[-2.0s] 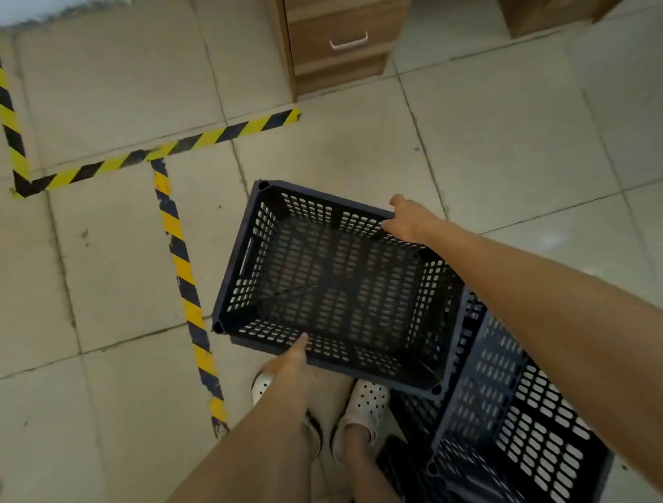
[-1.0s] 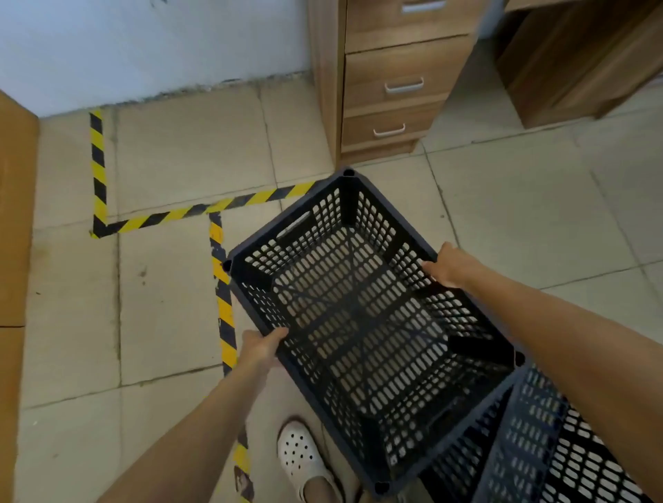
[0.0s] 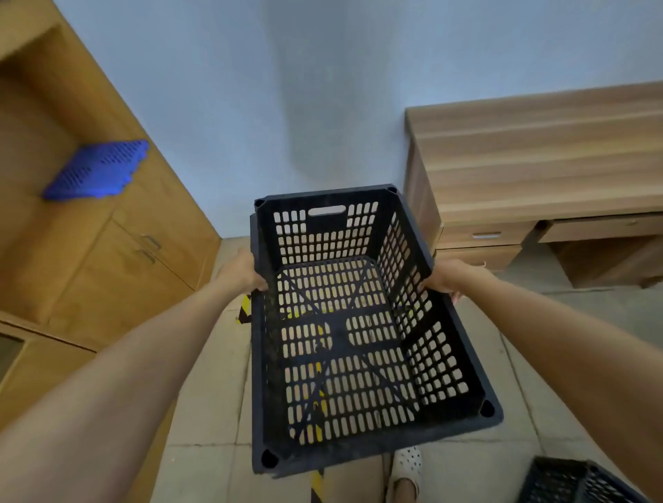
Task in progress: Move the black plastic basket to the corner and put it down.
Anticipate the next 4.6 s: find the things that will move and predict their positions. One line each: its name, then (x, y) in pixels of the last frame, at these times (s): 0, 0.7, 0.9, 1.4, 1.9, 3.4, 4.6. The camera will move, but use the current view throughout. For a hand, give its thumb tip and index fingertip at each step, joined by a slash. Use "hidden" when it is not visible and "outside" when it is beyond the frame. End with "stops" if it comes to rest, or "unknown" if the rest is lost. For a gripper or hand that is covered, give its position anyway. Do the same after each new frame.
black plastic basket: (352, 327) (312, 239) (302, 217) (302, 194) (307, 193) (317, 243) (326, 252)
left hand: (267, 287)/(255, 265) (250, 204)/(231, 192) (247, 179)/(234, 173) (262, 159)/(251, 156) (270, 166)/(263, 168) (295, 224)/(285, 228) (291, 125)/(296, 112)
right hand: (425, 282)/(435, 279) (364, 204)/(375, 207) (352, 186)/(364, 188) (344, 178)/(357, 182) (343, 177)/(350, 182) (347, 234)/(356, 232) (319, 120)/(317, 116)

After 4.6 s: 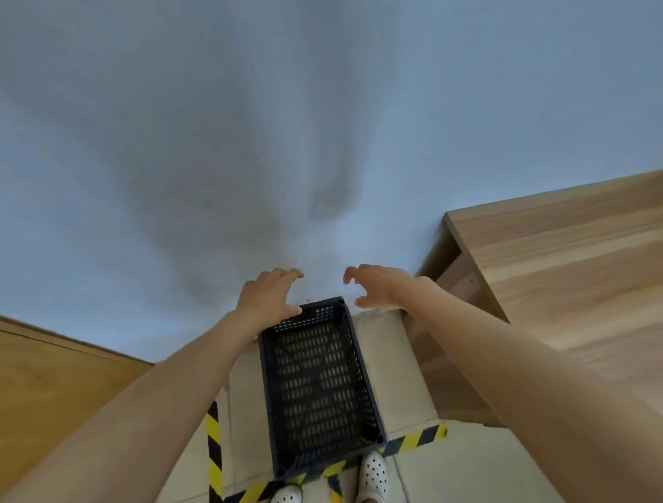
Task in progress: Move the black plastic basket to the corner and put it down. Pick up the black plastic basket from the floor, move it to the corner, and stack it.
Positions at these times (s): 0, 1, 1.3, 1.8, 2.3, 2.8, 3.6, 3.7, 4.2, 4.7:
left hand: (301, 306)/(301, 271) outside outside unknown
right hand: (357, 298)/(345, 279) outside unknown

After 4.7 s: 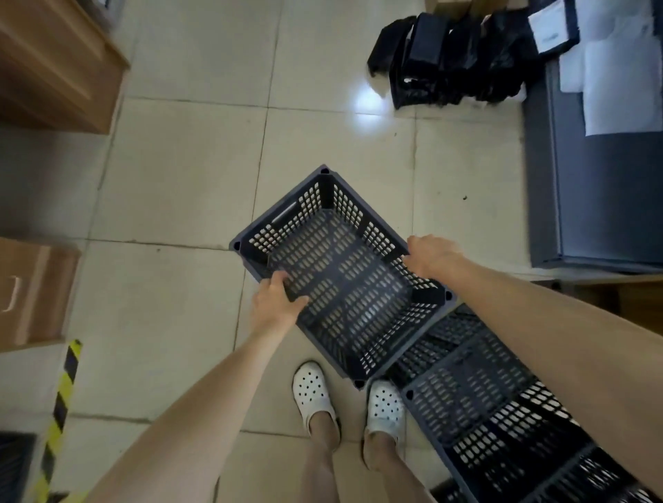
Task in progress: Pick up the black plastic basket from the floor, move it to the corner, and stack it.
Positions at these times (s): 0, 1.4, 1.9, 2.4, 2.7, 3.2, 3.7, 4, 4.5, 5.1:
black plastic basket: (340, 275) (331, 305) (271, 351) outside outside outside outside outside outside outside
left hand: (307, 295)/(287, 274) (252, 299)/(228, 306) (66, 383)/(45, 410) outside unknown
right hand: (408, 252)/(413, 246) (390, 256)/(402, 247) (379, 280)/(388, 265) (295, 422)/(317, 367) outside unknown

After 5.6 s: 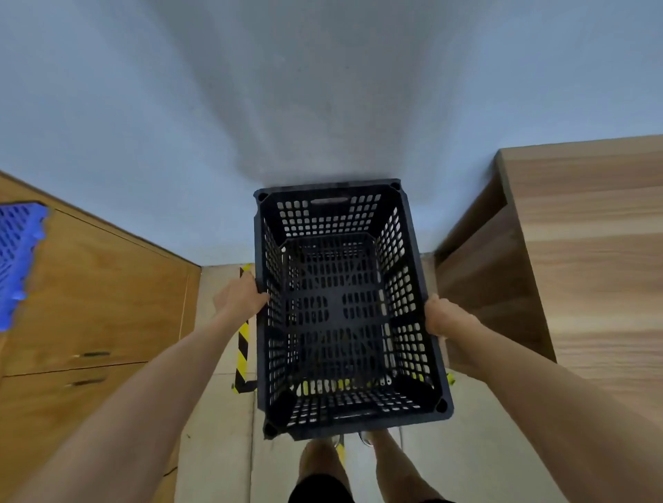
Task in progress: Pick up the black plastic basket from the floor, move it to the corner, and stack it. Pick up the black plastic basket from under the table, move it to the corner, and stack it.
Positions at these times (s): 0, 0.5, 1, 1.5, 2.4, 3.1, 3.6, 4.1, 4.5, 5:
black plastic basket: (342, 309) (321, 288) (324, 287) (318, 290) (327, 302) (327, 302) (327, 302) hidden hidden hidden
left hand: (265, 293)/(252, 291) (259, 278)/(248, 272) (263, 284)/(253, 277) (255, 287)/(248, 280) (275, 256)/(289, 240) (430, 222)/(464, 207) outside unknown
right hand: (432, 318)/(434, 305) (400, 314)/(400, 308) (397, 308)/(399, 305) (393, 310)/(395, 307) (375, 263)/(378, 255) (576, 346)/(576, 333) outside unknown

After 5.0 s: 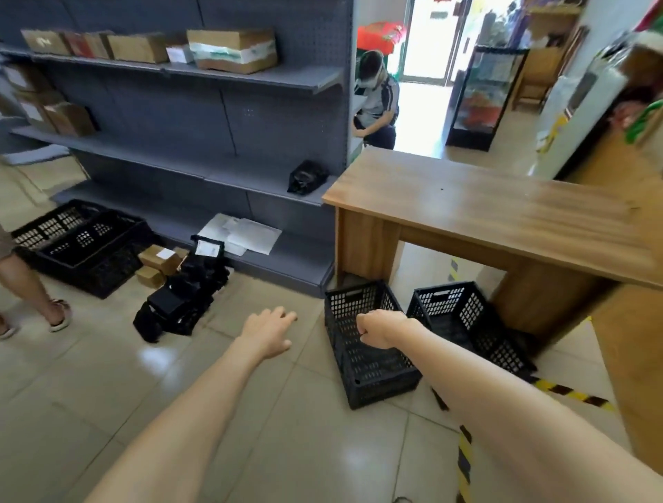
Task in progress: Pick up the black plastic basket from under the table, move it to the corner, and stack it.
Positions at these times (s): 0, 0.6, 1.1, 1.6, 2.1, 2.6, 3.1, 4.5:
black plastic basket: (370, 344) (370, 344) (370, 344) (370, 344) (370, 344) (369, 336) (369, 346) (280, 303)
left hand: (290, 341)/(294, 315) (382, 267)/(381, 254) (370, 251)/(370, 242) (361, 241)/(355, 237) (358, 269)/(351, 263) (357, 318)/(339, 312) (352, 323)/(344, 334) (221, 292)/(214, 300)
right hand: (366, 332)/(364, 328) (446, 259)/(441, 256) (428, 245)/(426, 245) (412, 238)/(410, 243) (411, 265)/(411, 269) (403, 308)/(410, 307) (396, 315)/(409, 319) (291, 233)/(298, 234)

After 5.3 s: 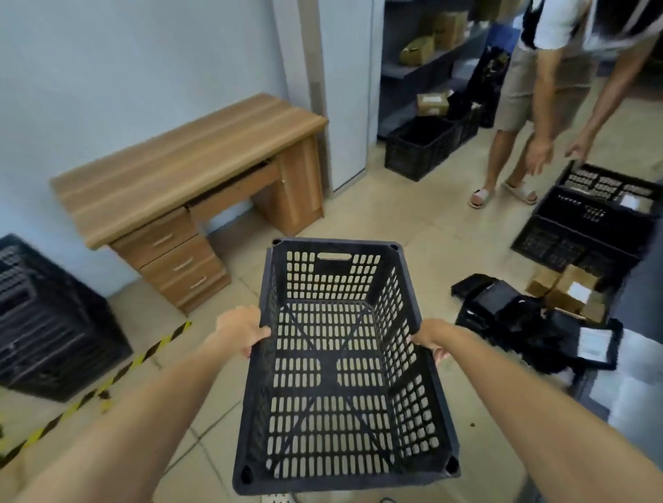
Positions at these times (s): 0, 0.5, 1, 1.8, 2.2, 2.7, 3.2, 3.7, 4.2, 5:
black plastic basket: (340, 368) (184, 445) outside outside outside outside outside outside outside outside
left hand: (269, 326)/(258, 327) (63, 464)/(46, 471) outside outside outside outside outside outside outside outside
right hand: (412, 337)/(425, 344) (242, 358)/(253, 359) (104, 403)/(108, 406) (26, 308)/(34, 304) outside/(3, 278) outside outside outside outside outside

